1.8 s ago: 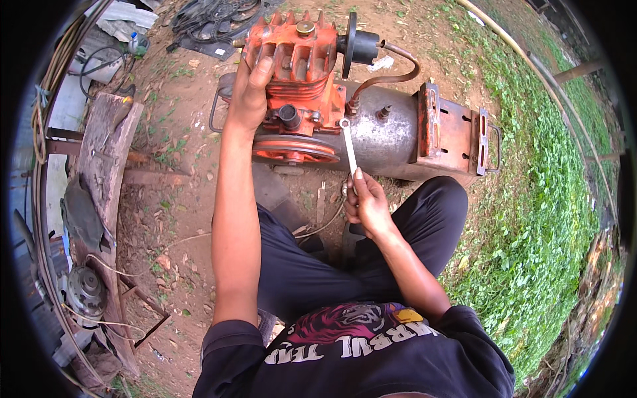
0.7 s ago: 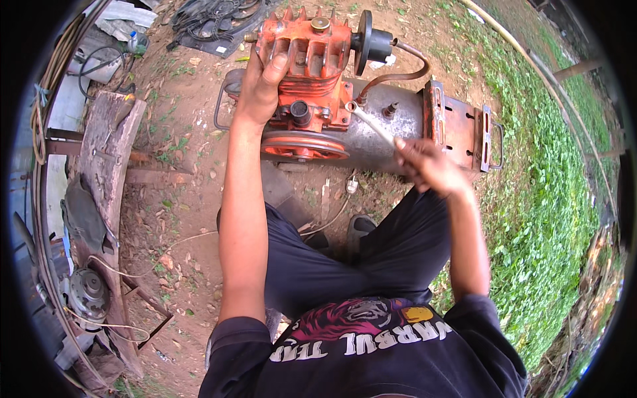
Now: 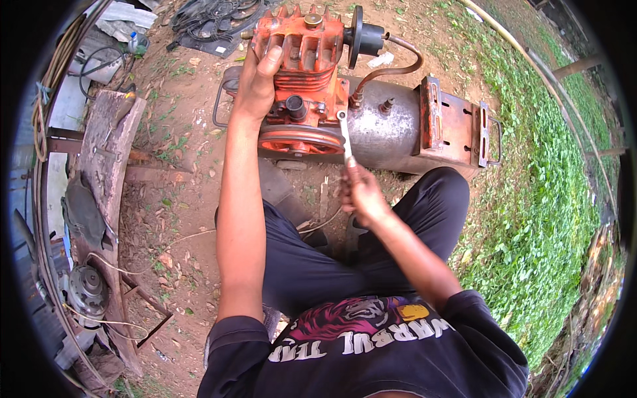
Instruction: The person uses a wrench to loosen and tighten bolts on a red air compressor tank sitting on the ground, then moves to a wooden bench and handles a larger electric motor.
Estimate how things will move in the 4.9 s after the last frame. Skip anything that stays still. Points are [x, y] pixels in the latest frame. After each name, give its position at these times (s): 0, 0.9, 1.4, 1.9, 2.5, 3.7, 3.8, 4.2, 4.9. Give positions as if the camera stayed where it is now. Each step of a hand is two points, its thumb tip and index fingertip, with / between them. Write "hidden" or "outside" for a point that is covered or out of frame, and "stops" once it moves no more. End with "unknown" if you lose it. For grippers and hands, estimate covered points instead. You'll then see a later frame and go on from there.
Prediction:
silver combination wrench: [348, 157] [348, 157] [361, 156] [333, 157] [382, 141] [338, 157] [339, 157] [348, 157] [357, 161]
right hand: [355, 158]/[347, 178] [354, 158]/[347, 179] [371, 155]/[367, 177] [336, 164]/[322, 178] [388, 138]/[389, 161] [343, 165]/[329, 180] [343, 166]/[329, 181] [355, 163]/[347, 181] [368, 167]/[362, 186]

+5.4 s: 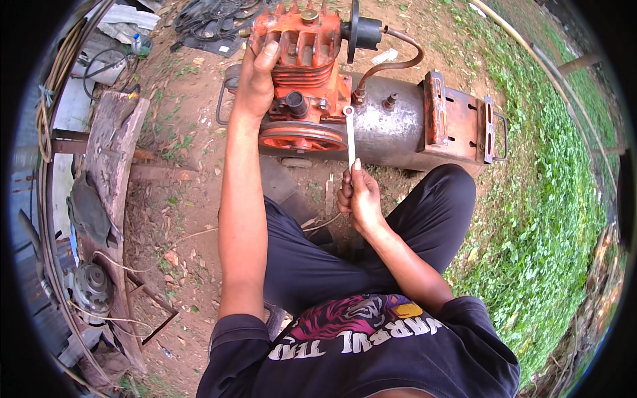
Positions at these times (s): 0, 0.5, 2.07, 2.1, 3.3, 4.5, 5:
silver combination wrench: [352, 156] [345, 155] [164, 231] [162, 232] [160, 338] [117, 338] [112, 331]
left hand: [273, 42]/[279, 15] [274, 43]/[277, 14] [129, 265]/[117, 250] [129, 264]/[117, 251] [122, 381]/[131, 377] [100, 345]/[84, 326] [113, 330]/[92, 301]
right hand: [360, 162]/[348, 181] [353, 158]/[341, 177] [163, 234]/[170, 239] [161, 233]/[167, 238] [163, 366]/[183, 339] [104, 327]/[112, 315] [106, 330]/[113, 319]

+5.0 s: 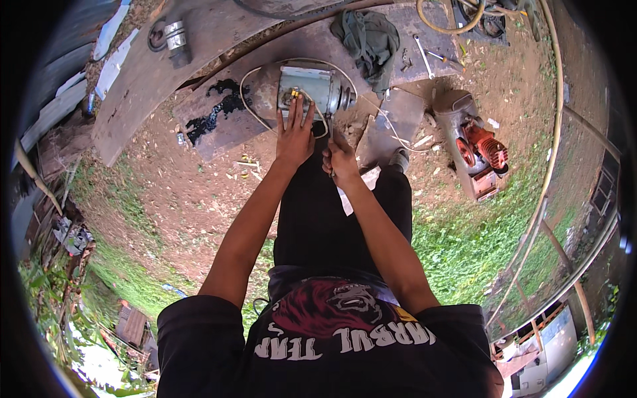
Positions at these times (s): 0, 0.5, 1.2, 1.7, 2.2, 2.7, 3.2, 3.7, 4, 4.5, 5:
silver combination wrench: [331, 142] [335, 139] [335, 135] [381, 151] [419, 163] [447, 185] [455, 153] [457, 156] [456, 156] stops
left hand: [310, 135]/[312, 103] [311, 137]/[312, 104] [306, 136]/[309, 106] [343, 140]/[348, 115] [386, 143]/[396, 126] [490, 168]/[502, 161] [501, 155]/[498, 148] stops
right hand: [329, 141]/[328, 130] [337, 145]/[332, 133] [330, 146]/[334, 136] [376, 156]/[373, 159] [416, 174]/[410, 169] [442, 187]/[437, 187] [452, 159]/[447, 159] [459, 162]/[452, 162] [457, 161]/[453, 159] [458, 152]/[451, 150] [458, 152]/[447, 153]

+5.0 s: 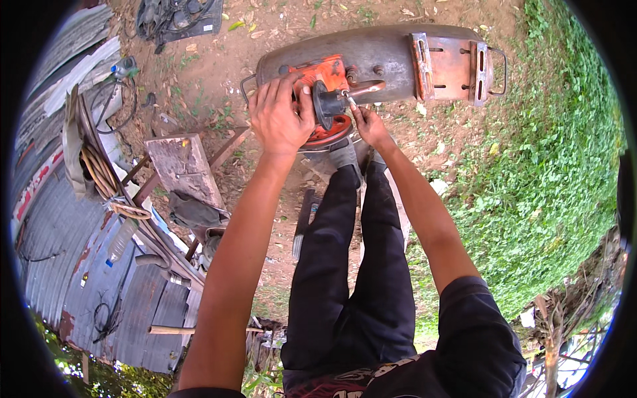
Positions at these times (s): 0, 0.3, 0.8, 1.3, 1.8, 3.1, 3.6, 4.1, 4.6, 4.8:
silver combination wrench: [354, 108] [365, 108] [372, 112] [357, 100] [353, 94] [367, 84] [359, 88] [364, 79] [368, 76] [369, 76]
left hand: [302, 87]/[299, 76] [304, 87]/[300, 75] [306, 85]/[300, 77] [299, 74]/[291, 71] [297, 65]/[282, 57] [302, 87]/[291, 75] [299, 90]/[288, 78] [296, 90]/[286, 78] [291, 90]/[286, 73] [303, 108]/[289, 90]
right hand: [353, 106]/[355, 119] [359, 104]/[368, 108] [370, 108]/[384, 115] [356, 99]/[358, 113] [350, 95]/[355, 107] [358, 86]/[347, 68] [367, 93]/[343, 74] [372, 81]/[339, 79] [375, 75]/[342, 78] [373, 80]/[344, 78]

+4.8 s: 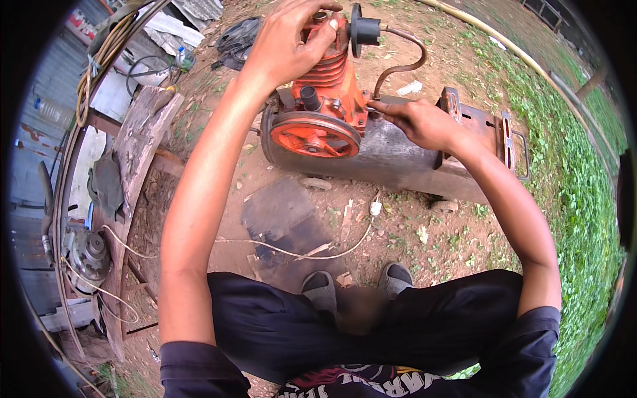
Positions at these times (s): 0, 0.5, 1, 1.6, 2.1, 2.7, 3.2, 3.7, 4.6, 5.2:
silver combination wrench: [396, 112] [382, 127] [385, 137] [387, 137] [387, 129] [377, 150] [389, 134] [378, 147] [377, 149] [386, 136]
left hand: [337, 24]/[335, 7] [309, 120]/[298, 109] [263, 127]/[280, 117] [286, 108]/[287, 119] stops
right hand: [398, 123]/[369, 105] [377, 131]/[371, 115] [379, 138]/[369, 116] [392, 141]/[368, 114] [386, 132]/[373, 113] [383, 160]/[368, 121] [388, 136]/[373, 118] [385, 155]/[370, 122] [380, 153]/[367, 122] [387, 134]/[375, 117]

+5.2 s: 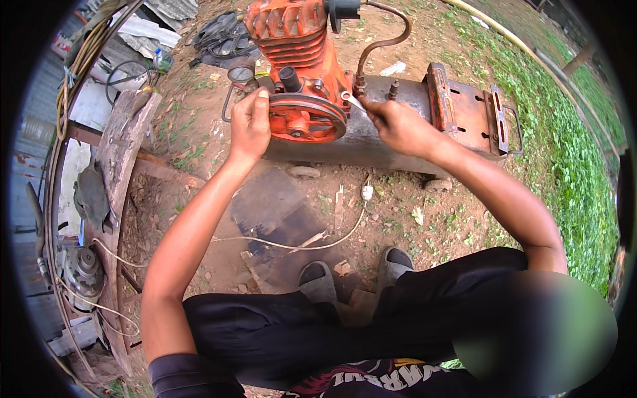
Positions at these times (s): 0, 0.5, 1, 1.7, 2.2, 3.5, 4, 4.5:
silver combination wrench: [373, 115] [361, 134] [378, 95] [367, 140] [353, 148] [352, 147] [387, 110] [377, 136]
left hand: [264, 92]/[267, 109] [264, 91]/[267, 107] [265, 91]/[268, 109] [246, 113]/[265, 105] [282, 81]/[280, 92] [249, 84]/[263, 99] [258, 87]/[273, 106] [255, 86]/[268, 109]
right hand: [375, 114]/[360, 97] [355, 126]/[352, 113] [378, 99]/[373, 96] [358, 130]/[360, 140] [349, 127]/[341, 138] [349, 132]/[347, 146] [378, 109]/[396, 119] [369, 129]/[373, 140]

